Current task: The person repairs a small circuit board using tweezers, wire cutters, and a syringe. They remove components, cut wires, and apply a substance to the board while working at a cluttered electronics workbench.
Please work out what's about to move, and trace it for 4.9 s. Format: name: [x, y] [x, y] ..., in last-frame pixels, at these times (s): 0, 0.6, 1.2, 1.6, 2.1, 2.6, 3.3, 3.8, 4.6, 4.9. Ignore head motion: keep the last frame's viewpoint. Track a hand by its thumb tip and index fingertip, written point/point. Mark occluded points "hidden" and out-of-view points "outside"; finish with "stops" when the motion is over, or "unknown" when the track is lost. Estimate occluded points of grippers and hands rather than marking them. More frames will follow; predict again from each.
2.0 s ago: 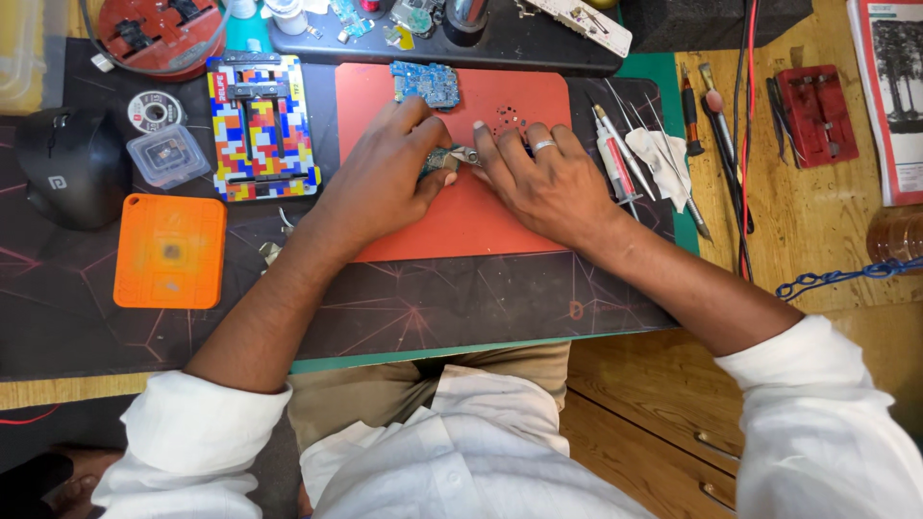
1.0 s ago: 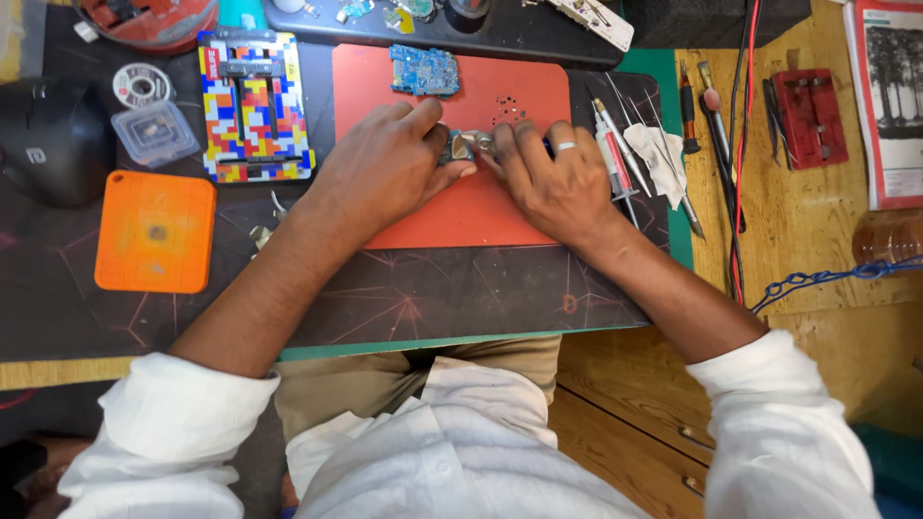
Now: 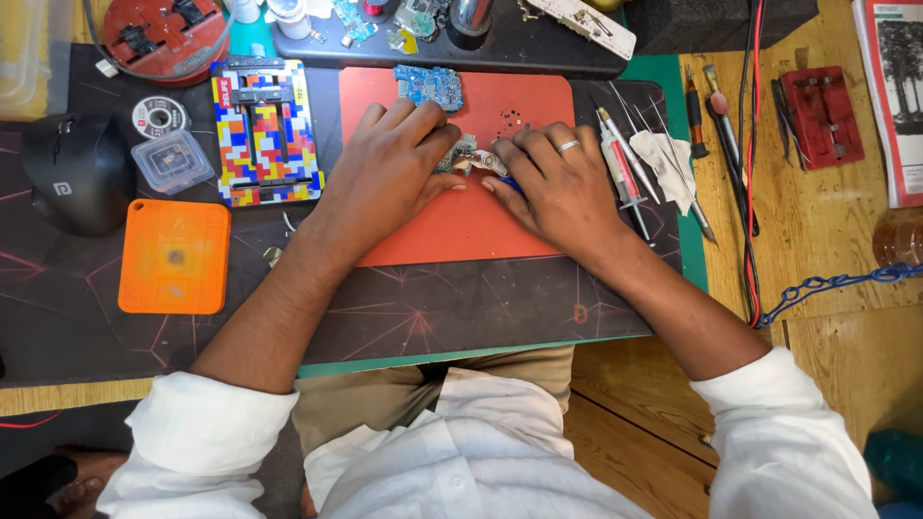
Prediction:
blue-handled wire cutters: [496, 169] [492, 163] [494, 165] [489, 172] [495, 177] [520, 174] [511, 161] stops
left hand: [461, 191]/[456, 138] [470, 178]/[468, 125] [476, 176]/[465, 125] [462, 181]/[470, 115] [459, 180]/[485, 120] [468, 176]/[466, 103] [462, 153]/[446, 98] [471, 144]/[454, 110] [465, 146]/[453, 118] [462, 160]/[464, 126]
right hand: [488, 185]/[498, 145] [492, 178]/[506, 147] [500, 176]/[513, 152] [499, 184]/[509, 155] [501, 184]/[513, 158] [503, 181]/[519, 144] [490, 166]/[511, 133] [489, 166]/[508, 131] [488, 170]/[512, 142] [506, 173]/[522, 147]

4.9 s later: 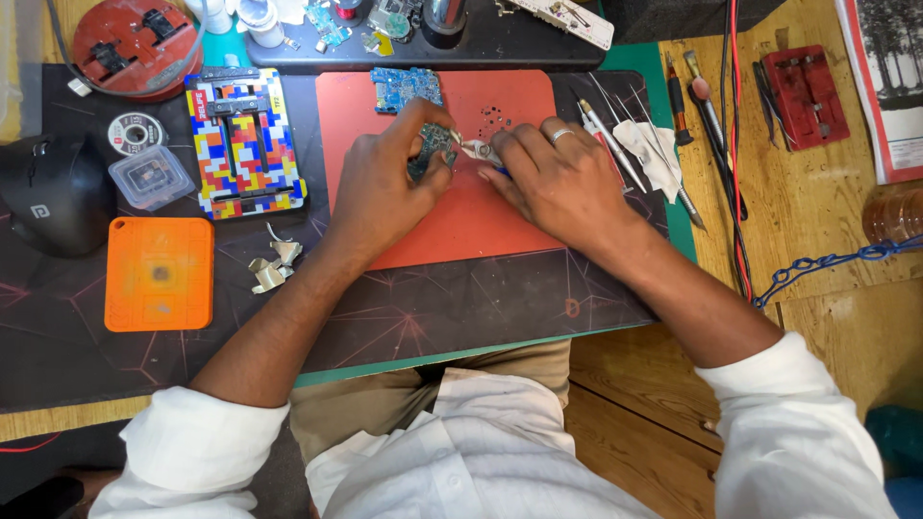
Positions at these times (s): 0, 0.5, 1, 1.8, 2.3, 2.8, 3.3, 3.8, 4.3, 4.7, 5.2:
small green-blue circuit board: [431, 148] [429, 169] [437, 155] [435, 162] [438, 162] [430, 157] [431, 167] [421, 174] stops
blue-handled wire cutters: [489, 157] [482, 176] [504, 169] [491, 174] [481, 178] [478, 184] [516, 188] [527, 189] [575, 215] [531, 230] [367, 264]
small metal shield piece: hidden hidden hidden hidden hidden [469, 140] [491, 136] [453, 164] [435, 124] [327, 142] [289, 270]
left hand: [443, 158]/[444, 124] [439, 187]/[443, 162] [436, 150]/[450, 124] [439, 154]/[460, 127] [441, 157]/[459, 129] [444, 170]/[457, 121] [445, 170]/[444, 109] [461, 171]/[464, 153] [430, 136]/[442, 124] [324, 146]/[316, 136] [222, 216]/[243, 188]
right hand: [488, 170]/[502, 143] [490, 188]/[496, 161] [485, 179]/[498, 143] [483, 177]/[500, 138] [476, 178]/[492, 139] [493, 177]/[500, 144] [511, 171]/[523, 142] [514, 201]/[509, 168] [562, 226]/[564, 195] [559, 232]/[553, 198] [416, 245]/[392, 200]

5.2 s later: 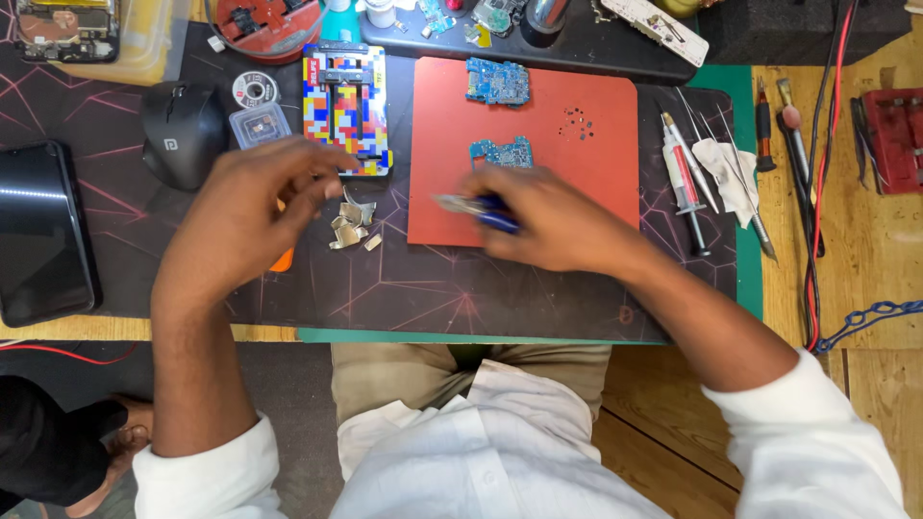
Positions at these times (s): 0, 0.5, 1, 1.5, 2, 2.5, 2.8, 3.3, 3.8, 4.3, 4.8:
small green-blue circuit board: [500, 153] [500, 153] [500, 153] [532, 153] [531, 146] [547, 153] [553, 155] [539, 182] [538, 188] [533, 160] [531, 153]
blue-handled wire cutters: [487, 212] [380, 164] [836, 120] [866, 125] [815, 114] outside stops
long straight steel tweezers: [727, 146] [727, 146] [727, 146] [727, 146] [727, 146] [727, 146] [727, 146] [727, 146] [727, 146] [766, 123] [782, 121]
left hand: [324, 184]/[346, 161] [291, 84]/[297, 80] [461, 108]/[471, 88] [500, 186]/[509, 132] [495, 174]/[513, 127] [496, 175]/[525, 128] [502, 155]/[526, 123] [500, 183]/[512, 156] [510, 218]/[523, 164] [500, 181]/[518, 121] [501, 175]/[516, 124]
right hand: [487, 239]/[471, 193] [375, 186]/[364, 155] [721, 115]/[754, 85] [761, 129]/[804, 106] [750, 127]/[795, 97] [682, 145]/[703, 130] [681, 145]/[708, 127] [710, 135]/[728, 130] [758, 132]/[757, 124] [724, 136]/[740, 128] [725, 126]/[754, 130]

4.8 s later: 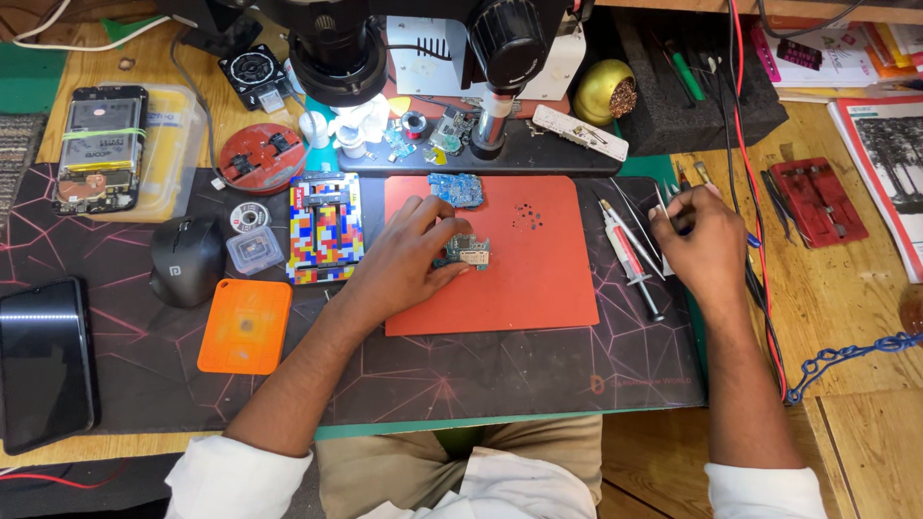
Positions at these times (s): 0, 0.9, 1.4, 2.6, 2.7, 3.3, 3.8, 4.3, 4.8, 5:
small green-blue circuit board: [466, 252] [467, 253] [466, 255] [473, 243] [473, 246] [476, 256] [478, 259] [479, 262] stops
long straight steel tweezers: [662, 206] [693, 182] [543, 266] [499, 269] [496, 272] [479, 268] [485, 261] stops
left hand: [462, 274]/[466, 232] [456, 259]/[464, 228] [449, 261]/[463, 223] [447, 250]/[454, 223] [446, 248]/[455, 223] [451, 254]/[458, 230] stops
right hand: [652, 214]/[676, 215] [661, 208]/[671, 195] [567, 275]/[537, 236] [521, 299]/[519, 270] [519, 299]/[516, 274] [508, 300]/[506, 277] [510, 297]/[506, 274] stops

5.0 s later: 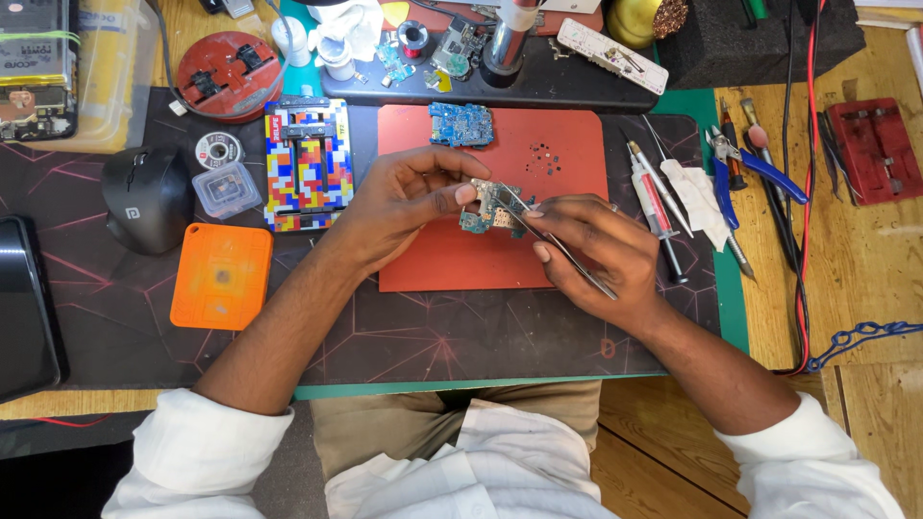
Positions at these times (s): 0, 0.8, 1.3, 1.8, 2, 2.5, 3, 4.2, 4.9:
small green-blue circuit board: [493, 209] [492, 210] [493, 210] [493, 210] [493, 209] [496, 205] [501, 200] [480, 187] [480, 189]
long straight steel tweezers: [558, 247] [556, 245] [556, 246] [547, 253] [541, 251] [540, 252] [538, 250] [588, 186] [590, 183]
left hand: [467, 196]/[480, 174] [464, 196]/[477, 175] [463, 195]/[478, 176] [460, 194]/[476, 176] [459, 193]/[475, 176] [460, 190]/[478, 172] [463, 186]/[482, 169] [440, 178]/[454, 159] [439, 181]/[451, 163]
right hand: [538, 245]/[535, 215] [537, 245]/[530, 215] [532, 247]/[529, 218] [528, 250]/[523, 226] [525, 252]/[520, 228] [522, 242]/[519, 230] [521, 241]/[520, 231] [567, 193]/[555, 168] [560, 194]/[553, 170]

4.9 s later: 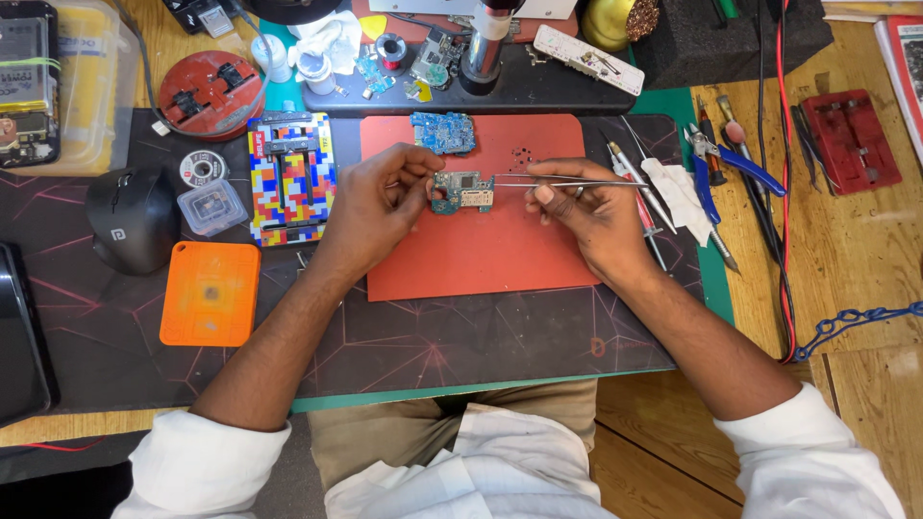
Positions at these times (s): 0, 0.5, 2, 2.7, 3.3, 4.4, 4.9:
small green-blue circuit board: [463, 192] [458, 197] [461, 204] stops
long straight steel tweezers: [570, 182] [560, 187] [671, 266] [612, 303] [583, 306] stops
flux syringe with red label: [642, 212] [642, 212] [630, 204] [518, 256] [499, 259] stops
left hand: [423, 185]/[434, 167] [421, 183]/[434, 166] [456, 221]/[449, 181] [456, 226]/[448, 186] stops
right hand: [541, 194]/[533, 171] [531, 205]/[526, 175] [638, 281]/[641, 250] [574, 372]/[580, 308] [545, 367]/[553, 310] [543, 361]/[553, 310] [547, 359]/[562, 312]

